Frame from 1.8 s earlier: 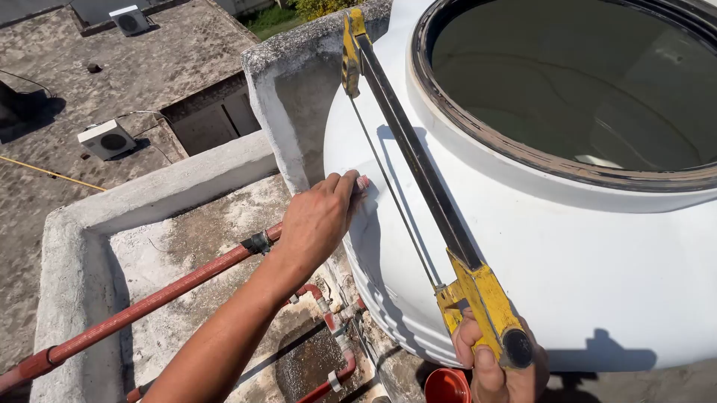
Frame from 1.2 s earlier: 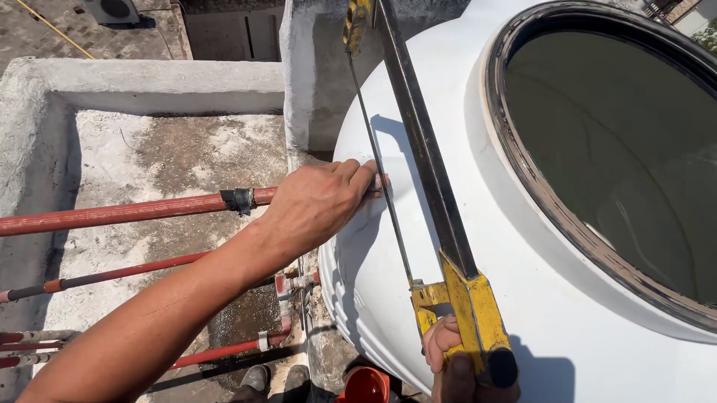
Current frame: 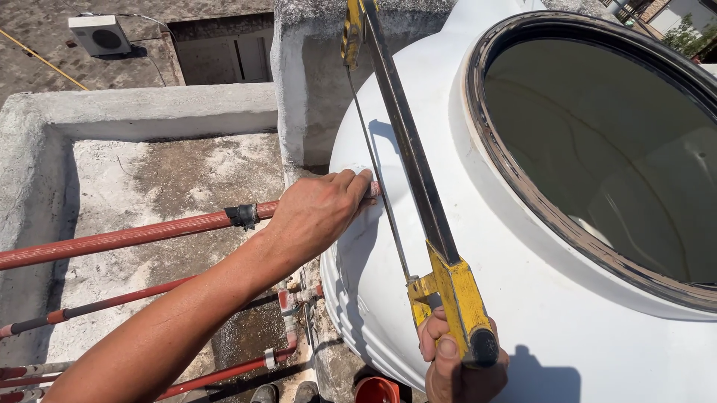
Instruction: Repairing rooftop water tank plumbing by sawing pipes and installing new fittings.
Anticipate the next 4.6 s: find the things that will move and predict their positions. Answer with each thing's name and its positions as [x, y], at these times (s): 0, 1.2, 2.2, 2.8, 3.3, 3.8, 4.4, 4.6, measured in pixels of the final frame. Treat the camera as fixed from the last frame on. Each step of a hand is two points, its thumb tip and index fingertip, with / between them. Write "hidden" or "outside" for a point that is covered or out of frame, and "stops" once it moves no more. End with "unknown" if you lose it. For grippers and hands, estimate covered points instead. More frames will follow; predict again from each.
yellow and black hacksaw: [426, 190] [416, 190] [421, 211] [424, 202] [411, 171] [422, 205] [406, 174] [412, 167]
left hand: [369, 199]/[354, 190] [361, 193]/[346, 197] [354, 190]/[347, 198] [357, 190]/[347, 196] [366, 196]/[345, 197] [366, 191]/[346, 192] [367, 198]/[346, 199] [359, 197]/[348, 200]
right hand: [443, 339]/[445, 323] [446, 340]/[444, 327] [463, 368]/[457, 368] [461, 347]/[465, 355] [425, 300]/[437, 322] [454, 354]/[478, 382] [427, 314]/[433, 318] [422, 304]/[428, 312]

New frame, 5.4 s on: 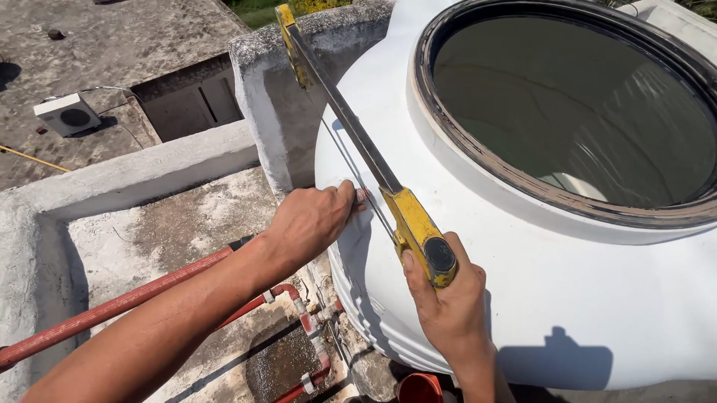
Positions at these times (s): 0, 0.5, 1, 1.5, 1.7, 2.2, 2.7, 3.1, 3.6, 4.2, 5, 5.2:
yellow and black hacksaw: [365, 148] [410, 210] [357, 130] [401, 202] [361, 137] [385, 194] [365, 136] [369, 129] [394, 194] [367, 147] [400, 197] [374, 138]
left hand: [346, 200]/[335, 207] [346, 198]/[333, 205] [345, 207]/[333, 207] [343, 198]/[335, 202] [351, 198]/[335, 202] [348, 197]/[333, 200] [344, 203]/[335, 205] [354, 206]/[337, 205] [348, 194]/[329, 195] [365, 198]/[336, 200] [345, 196]/[332, 203] [356, 197]/[334, 201]
right hand: [408, 257]/[417, 265] [465, 339]/[478, 351] [402, 229]/[412, 243] [447, 347]/[498, 310] [401, 241]/[426, 256] [429, 317]/[448, 332] [399, 239]/[411, 255] [406, 223]/[417, 233] [444, 320]/[453, 323] [400, 247]/[423, 259] [446, 322]/[455, 319] [410, 237]/[423, 244]

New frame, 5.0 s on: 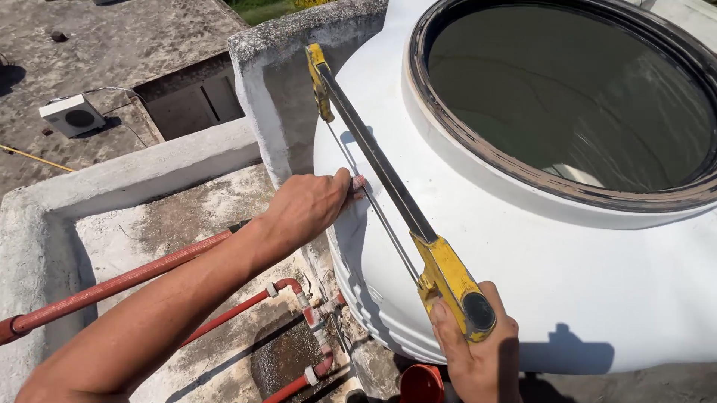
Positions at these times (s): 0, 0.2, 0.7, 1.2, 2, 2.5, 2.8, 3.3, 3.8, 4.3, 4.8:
yellow and black hacksaw: [397, 188] [372, 128] [395, 194] [359, 124] [381, 165] [373, 151] [377, 165] [381, 167] [352, 122] [379, 176] [351, 143]
long red pipe with black tape: [193, 251] [191, 249] [187, 249] [190, 259] [189, 242] [186, 259] [185, 260] [182, 257] [180, 257] [185, 248] [183, 264]
left hand: [343, 188]/[331, 194] [354, 189]/[333, 192] [354, 193]/[326, 193] [348, 197]/[331, 198] [354, 188]/[329, 189] [344, 196]/[330, 197] [352, 201]/[330, 199] [351, 194]/[330, 193] [343, 199]/[325, 194] [342, 199]/[325, 194] [347, 193]/[328, 192]
right hand: [438, 310]/[446, 308] [404, 226]/[417, 234] [440, 310]/[458, 325] [391, 214]/[404, 225] [417, 276]/[429, 277] [394, 250]/[408, 259] [399, 265]/[415, 274] [416, 274]/[432, 284] [388, 220]/[397, 230] [411, 286]/[424, 297] [388, 240]/[407, 248]

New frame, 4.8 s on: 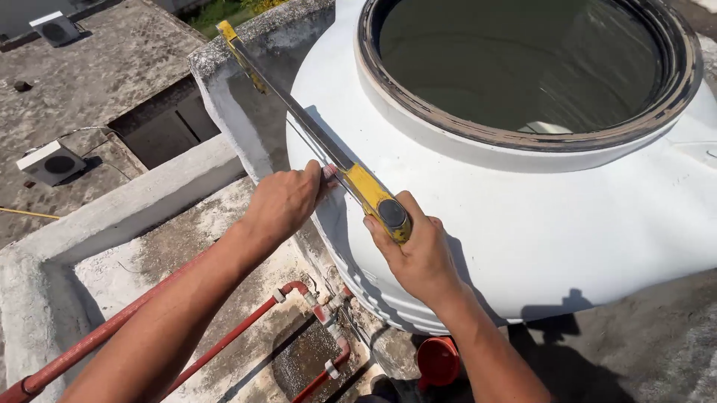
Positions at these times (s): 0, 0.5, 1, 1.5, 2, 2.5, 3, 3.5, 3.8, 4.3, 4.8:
yellow and black hacksaw: [318, 137] [312, 132] [349, 162] [340, 164] [330, 156] [335, 147] [321, 156] [320, 224] [315, 254] [309, 248] [359, 188]
long red pipe with black tape: [177, 278] [177, 273] [179, 265] [175, 269] [171, 274] [176, 274] [171, 293] [133, 339] [128, 334] [86, 322] [67, 362]
left hand: [326, 187]/[308, 190] [322, 193]/[307, 193] [333, 189]/[309, 193] [336, 185]/[308, 190] [327, 190]/[308, 191] [328, 197]/[308, 197] [328, 201]/[304, 205] [310, 229]/[282, 232] [297, 245]/[272, 247] [256, 218]/[239, 228] [264, 259]/[233, 256]
right hand: [369, 223]/[388, 227] [352, 210]/[371, 214] [397, 260]/[415, 270] [391, 267]/[409, 277] [378, 256]/[394, 262] [371, 241]/[389, 247] [362, 247]/[379, 252] [387, 333]/[410, 343] [368, 351]/[390, 355] [346, 320]/[360, 323] [410, 326]/[414, 336]

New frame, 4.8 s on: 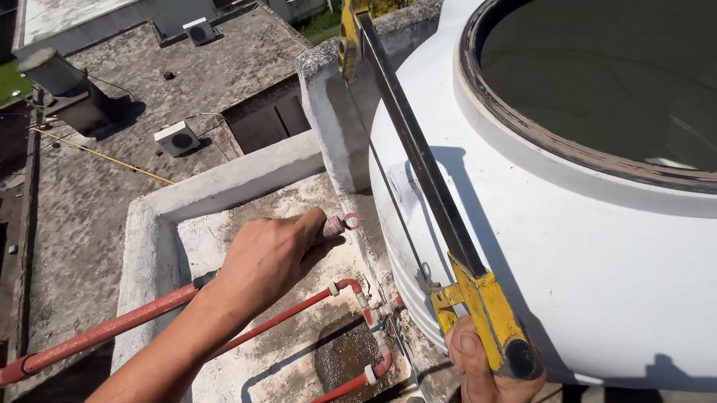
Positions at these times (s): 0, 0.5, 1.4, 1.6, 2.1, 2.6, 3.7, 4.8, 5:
yellow and black hacksaw: [432, 188] [392, 201] [383, 198] [393, 167] [413, 195] [403, 218] [424, 182] [456, 196] [521, 195]
long red pipe with black tape: [174, 299] [186, 310] [202, 317] [202, 315] [161, 332] [174, 337] [193, 320] [171, 326] [218, 314]
left hand: [333, 245]/[307, 237] [337, 250]/[313, 243] [355, 248]/[335, 248] [358, 246]/[339, 246] [338, 261]/[315, 254] [339, 277]/[313, 275] [352, 269]/[330, 262] [371, 241]/[321, 255] [389, 210]/[349, 262]
right hand: [468, 338]/[471, 349] [433, 367]/[420, 389] [406, 338]/[406, 349] [407, 337]/[409, 347] [433, 335]/[440, 354] [457, 383]/outside [459, 323]/[450, 365] [478, 349]/[474, 362] [508, 361]/[499, 368]

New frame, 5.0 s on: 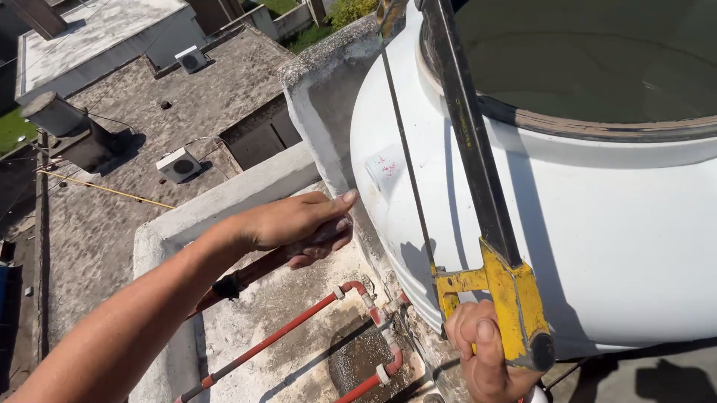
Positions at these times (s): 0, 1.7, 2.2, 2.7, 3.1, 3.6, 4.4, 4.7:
long red pipe with black tape: [204, 302] [231, 362] [190, 360] [148, 357] [93, 369] [146, 341] [177, 319] [172, 329]
left hand: [358, 195]/[328, 249] [356, 325]/[349, 328] [329, 343]/[321, 346] [312, 336]/[293, 329] [286, 291]/[263, 281] [315, 286]/[293, 278] [317, 296]/[302, 283] [317, 304]/[308, 290]

